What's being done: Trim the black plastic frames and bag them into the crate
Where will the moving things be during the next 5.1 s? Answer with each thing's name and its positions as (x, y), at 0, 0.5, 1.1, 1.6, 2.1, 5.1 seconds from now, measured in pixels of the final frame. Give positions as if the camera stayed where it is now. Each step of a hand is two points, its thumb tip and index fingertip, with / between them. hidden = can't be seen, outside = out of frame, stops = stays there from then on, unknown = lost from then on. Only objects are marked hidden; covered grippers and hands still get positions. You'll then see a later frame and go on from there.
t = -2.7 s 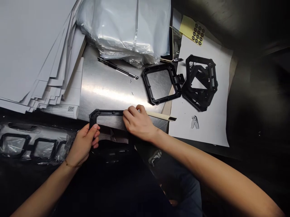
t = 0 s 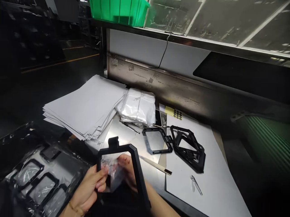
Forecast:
black plastic frame: (121, 180) outside outside outside outside hidden
black plastic frame: (156, 140) (156, 140) (156, 140) (156, 140) (156, 140) (119, 163)
clear plastic bag: (113, 172) (90, 181) outside outside outside hidden
left hand: (107, 166)/(104, 171) outside/(59, 193) outside outside unknown
right hand: (123, 156)/(123, 161) (101, 155)/(105, 158) outside outside outside (173, 186)/(166, 181)

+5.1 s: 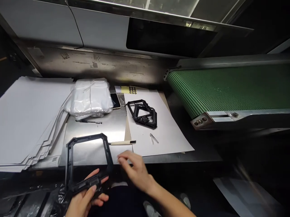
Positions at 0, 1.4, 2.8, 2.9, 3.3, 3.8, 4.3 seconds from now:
black plastic frame: (89, 163) (118, 181) (122, 180) (122, 180) (121, 180) (119, 174) (124, 181)
metal nail clipper: (154, 138) (145, 202) (142, 202) (143, 190) (140, 205) (154, 148) (135, 158)
left hand: (98, 181)/(96, 170) outside/(131, 191) outside/(137, 197) outside/(137, 198) (146, 216)/(140, 195) (127, 200)/(127, 187) (131, 211)/(132, 185)
right hand: (122, 157)/(119, 156) (151, 206)/(136, 196) (151, 197)/(140, 192) (153, 195)/(143, 190) (149, 206)/(136, 199) (154, 152)/(149, 150) (136, 155)/(131, 155)

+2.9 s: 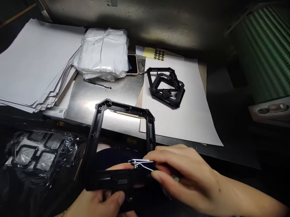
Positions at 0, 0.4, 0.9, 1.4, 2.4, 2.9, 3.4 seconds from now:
black plastic frame: (121, 146) (120, 146) (117, 138) (118, 140) (123, 157) (123, 160) (125, 159)
metal nail clipper: (142, 164) (134, 177) (166, 120) (132, 118) (106, 155) (104, 157) (112, 160)
left hand: (130, 191)/(132, 168) (137, 192)/(136, 166) (120, 167)/(123, 154) (121, 180)/(129, 154) (119, 190)/(133, 173) (118, 198)/(124, 185) (122, 193)/(127, 181)
right hand: (155, 176)/(142, 166) (145, 186)/(129, 171) (171, 127)/(164, 124) (142, 125)/(136, 124) (119, 161)/(126, 168) (123, 165)/(128, 174) (123, 166)/(125, 165)

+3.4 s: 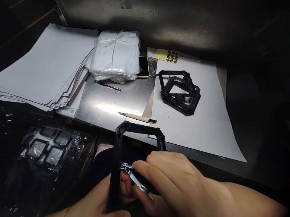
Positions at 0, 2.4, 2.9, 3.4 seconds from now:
black plastic frame: (139, 171) hidden hidden (115, 139)
metal nail clipper: (136, 180) (141, 186) (137, 179) (171, 140)
right hand: (139, 180)/(139, 177) (144, 185)/(151, 194) (141, 181)/(147, 185) (178, 140)/(165, 135)

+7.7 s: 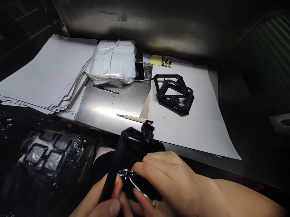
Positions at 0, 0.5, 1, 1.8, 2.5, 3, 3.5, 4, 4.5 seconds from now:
black plastic frame: hidden hidden hidden (102, 133) (114, 136) (105, 134) stops
cream-handled craft knife: (135, 119) (135, 119) (135, 119) (135, 119) (135, 119) (129, 112) (132, 113) (129, 111) (134, 113)
metal nail clipper: (135, 182) (132, 178) (128, 182) (181, 128) stops
right hand: (141, 189)/(135, 181) (135, 182)/(138, 183) (141, 181)/(135, 181) (141, 132)/(135, 130) (123, 122)/(116, 124) (129, 114)/(129, 115) (133, 117)/(126, 118) (128, 115)/(123, 118) (130, 117)/(127, 119)

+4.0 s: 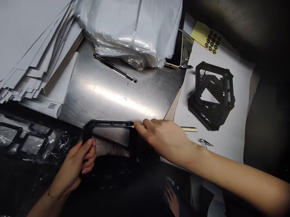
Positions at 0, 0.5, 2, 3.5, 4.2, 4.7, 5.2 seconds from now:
cream-handled craft knife: (162, 128) (174, 135) (154, 136) (159, 115) stops
right hand: (153, 127)/(140, 126) (158, 134)/(147, 131) (145, 134)/(143, 138) (114, 159)/(118, 156) (122, 127)/(125, 131) (115, 142)/(119, 144) (148, 122)/(143, 118)

